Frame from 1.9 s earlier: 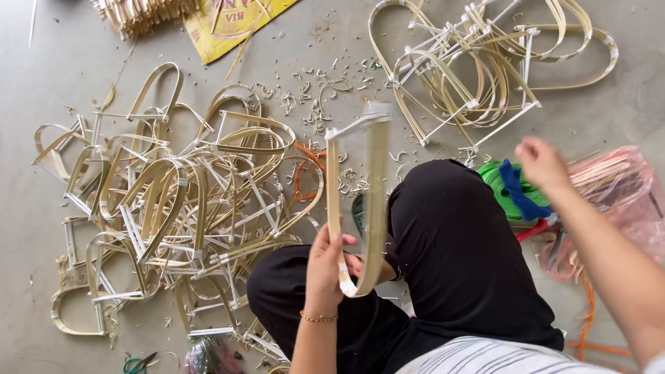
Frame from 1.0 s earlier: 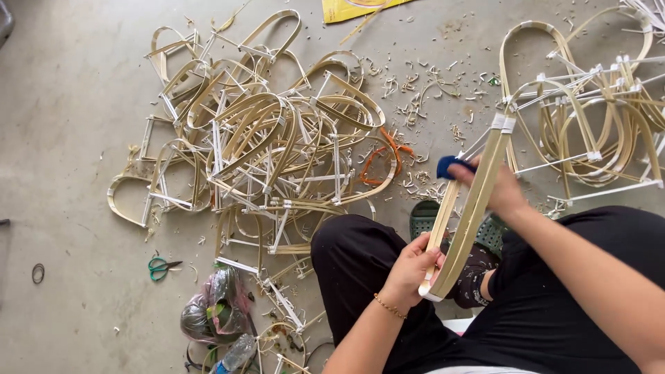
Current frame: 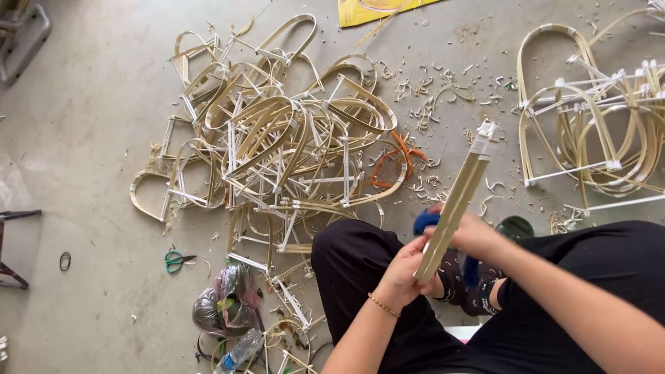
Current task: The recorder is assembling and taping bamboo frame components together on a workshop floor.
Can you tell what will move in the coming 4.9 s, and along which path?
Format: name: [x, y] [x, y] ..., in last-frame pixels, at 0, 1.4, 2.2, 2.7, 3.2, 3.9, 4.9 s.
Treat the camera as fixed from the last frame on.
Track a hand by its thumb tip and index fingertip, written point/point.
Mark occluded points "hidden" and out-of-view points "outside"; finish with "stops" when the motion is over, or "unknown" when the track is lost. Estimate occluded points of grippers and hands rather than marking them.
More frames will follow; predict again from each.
U-shaped bamboo frame with white crossbar: [455, 206] [452, 192] [412, 163] [279, 104] stops
blue cloth: [431, 223] [430, 219] [532, 158] [633, 253] [578, 261] [636, 282] [636, 282]
U-shaped bamboo frame with white crossbar: hidden hidden hidden hidden hidden [481, 134] [443, 230]
left hand: [436, 255]/[443, 239] [430, 239]/[436, 225] [365, 210]/[374, 208] [345, 239]/[337, 229] [328, 253]/[317, 243] [348, 211]/[359, 208] [372, 203]/[384, 187]
right hand: [435, 222]/[439, 198] [451, 213]/[448, 213] [541, 179]/[544, 176] [627, 258]/[644, 256] [577, 262]/[593, 260] [537, 178]/[534, 172] [481, 324]/[477, 306]

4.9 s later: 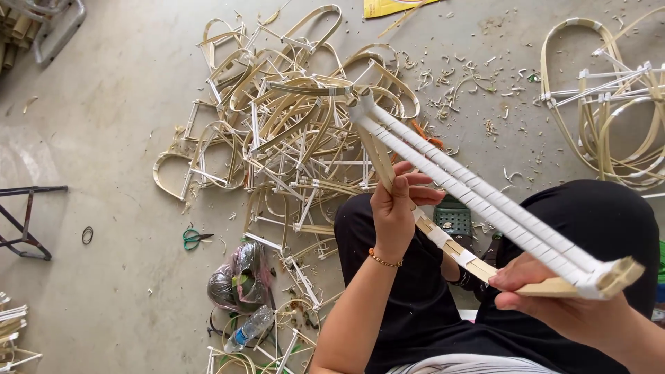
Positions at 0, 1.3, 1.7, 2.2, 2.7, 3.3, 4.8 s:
U-shaped bamboo frame with white crossbar: [473, 208] [606, 249] [612, 269] [593, 262] [538, 219] [490, 259] [395, 214]
left hand: [401, 180]/[413, 165] [495, 257]/[496, 232] [512, 288]/[506, 250] [504, 238]/[512, 230] [456, 214]/[460, 187] [475, 266]/[461, 232] [272, 204]/[287, 199]
right hand: [507, 302]/[504, 284] [581, 230]/[564, 202] [584, 230]/[566, 201] [550, 230]/[530, 202] [611, 245]/[612, 200] [509, 272]/[517, 268] [537, 108]/[519, 123]

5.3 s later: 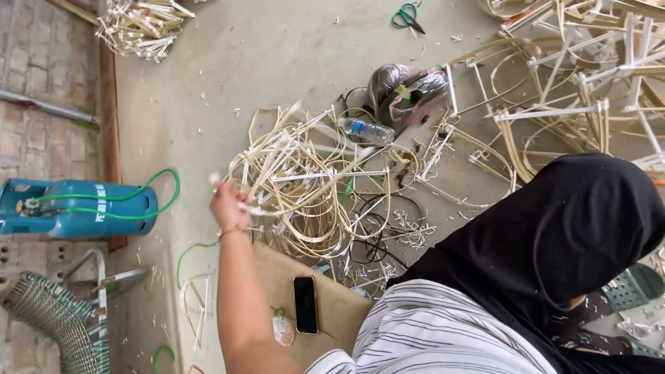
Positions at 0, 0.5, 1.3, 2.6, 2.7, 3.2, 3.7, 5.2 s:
U-shaped bamboo frame with white crossbar: hidden hidden outside outside outside [603, 277] outside outside
left hand: [221, 179]/[233, 183] [463, 154]/[457, 138] [578, 198]/[577, 183] [656, 246]/[664, 234] [658, 293]/outside [603, 304]/[612, 313] [628, 308]/[636, 308] [623, 325]/[650, 313]

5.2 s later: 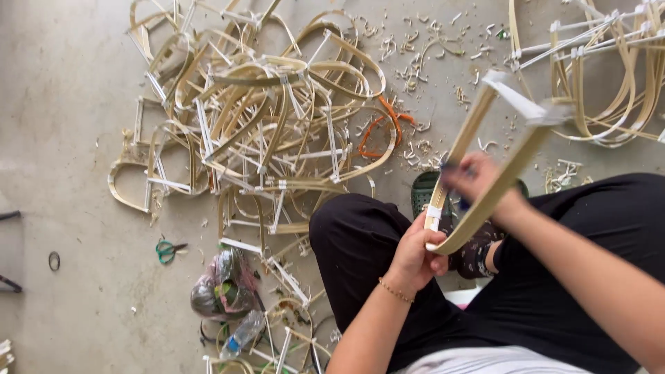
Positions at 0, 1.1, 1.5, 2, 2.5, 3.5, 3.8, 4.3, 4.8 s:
blue cloth: [452, 175] [455, 197] [502, 132] [493, 156] [459, 179] [442, 196] [452, 213] [433, 192] [492, 178]
U-shaped bamboo frame with white crossbar: [483, 166] [464, 170] [453, 174] [461, 177] [478, 181] [431, 197] [422, 229] [431, 239] [406, 229]
left hand: [440, 241]/[442, 210] [428, 238]/[439, 217] [437, 241]/[447, 222] [435, 239]/[443, 228] [440, 237]/[449, 221] [431, 222]/[437, 220] [435, 225]/[437, 208] [437, 227]/[438, 209] [427, 224]/[429, 202]
right hand: [451, 174]/[462, 172] [428, 200]/[442, 190] [457, 156]/[471, 137] [457, 147]/[464, 131] [452, 183]/[459, 182] [437, 187]/[442, 184] [435, 196]/[433, 187] [429, 196]/[438, 194] [480, 157]/[478, 173]

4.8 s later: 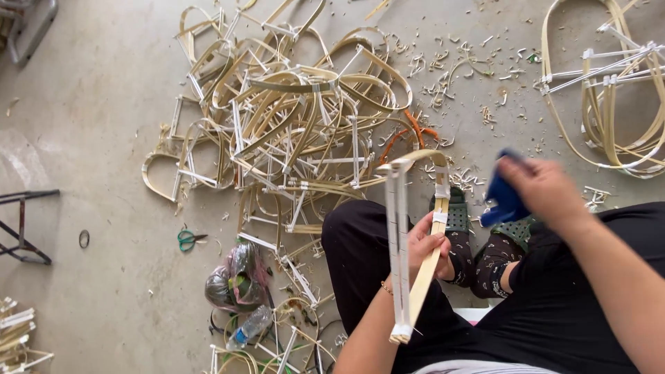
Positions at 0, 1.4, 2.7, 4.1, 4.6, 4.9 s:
blue cloth: [507, 192] [458, 183] [455, 246] [493, 187] [612, 236] hidden
U-shaped bamboo frame with white crossbar: [418, 239] [473, 181] [457, 185] [446, 187] [471, 187] [490, 174]
left hand: [440, 235]/[443, 213] [445, 241]/[453, 226] [434, 239]/[444, 222] [428, 230]/[440, 215] [441, 235]/[452, 218] [378, 204]/[379, 184]
right hand: [496, 172]/[493, 187] [447, 194]/[470, 176] [432, 213]/[437, 194] [476, 175]/[478, 160] [609, 208]/[614, 215] unknown

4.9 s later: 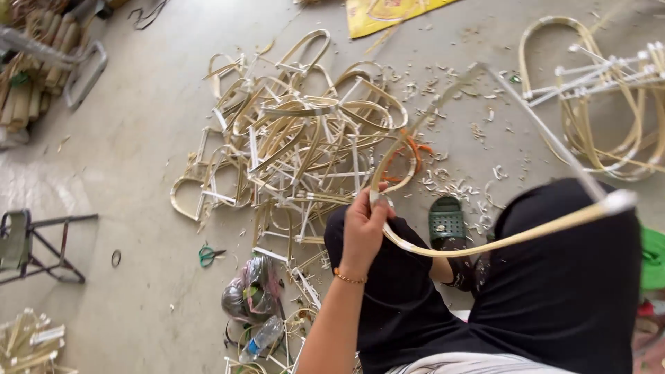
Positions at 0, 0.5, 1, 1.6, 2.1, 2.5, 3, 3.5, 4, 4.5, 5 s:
U-shaped bamboo frame with white crossbar: [488, 177] [443, 255] [449, 255] [463, 227] [475, 230] [461, 214] [448, 241] [440, 247] [453, 217] [459, 245] [457, 268]
left hand: [388, 202]/[389, 187] [431, 267]/[426, 223] [432, 274]/[428, 246] [432, 230]/[424, 193] [443, 229]/[443, 207] [418, 207]/[417, 191] [420, 242]/[414, 244] [427, 274]/[418, 270] [431, 266]/[427, 264] [442, 260]/[407, 225] [384, 222]/[382, 203]

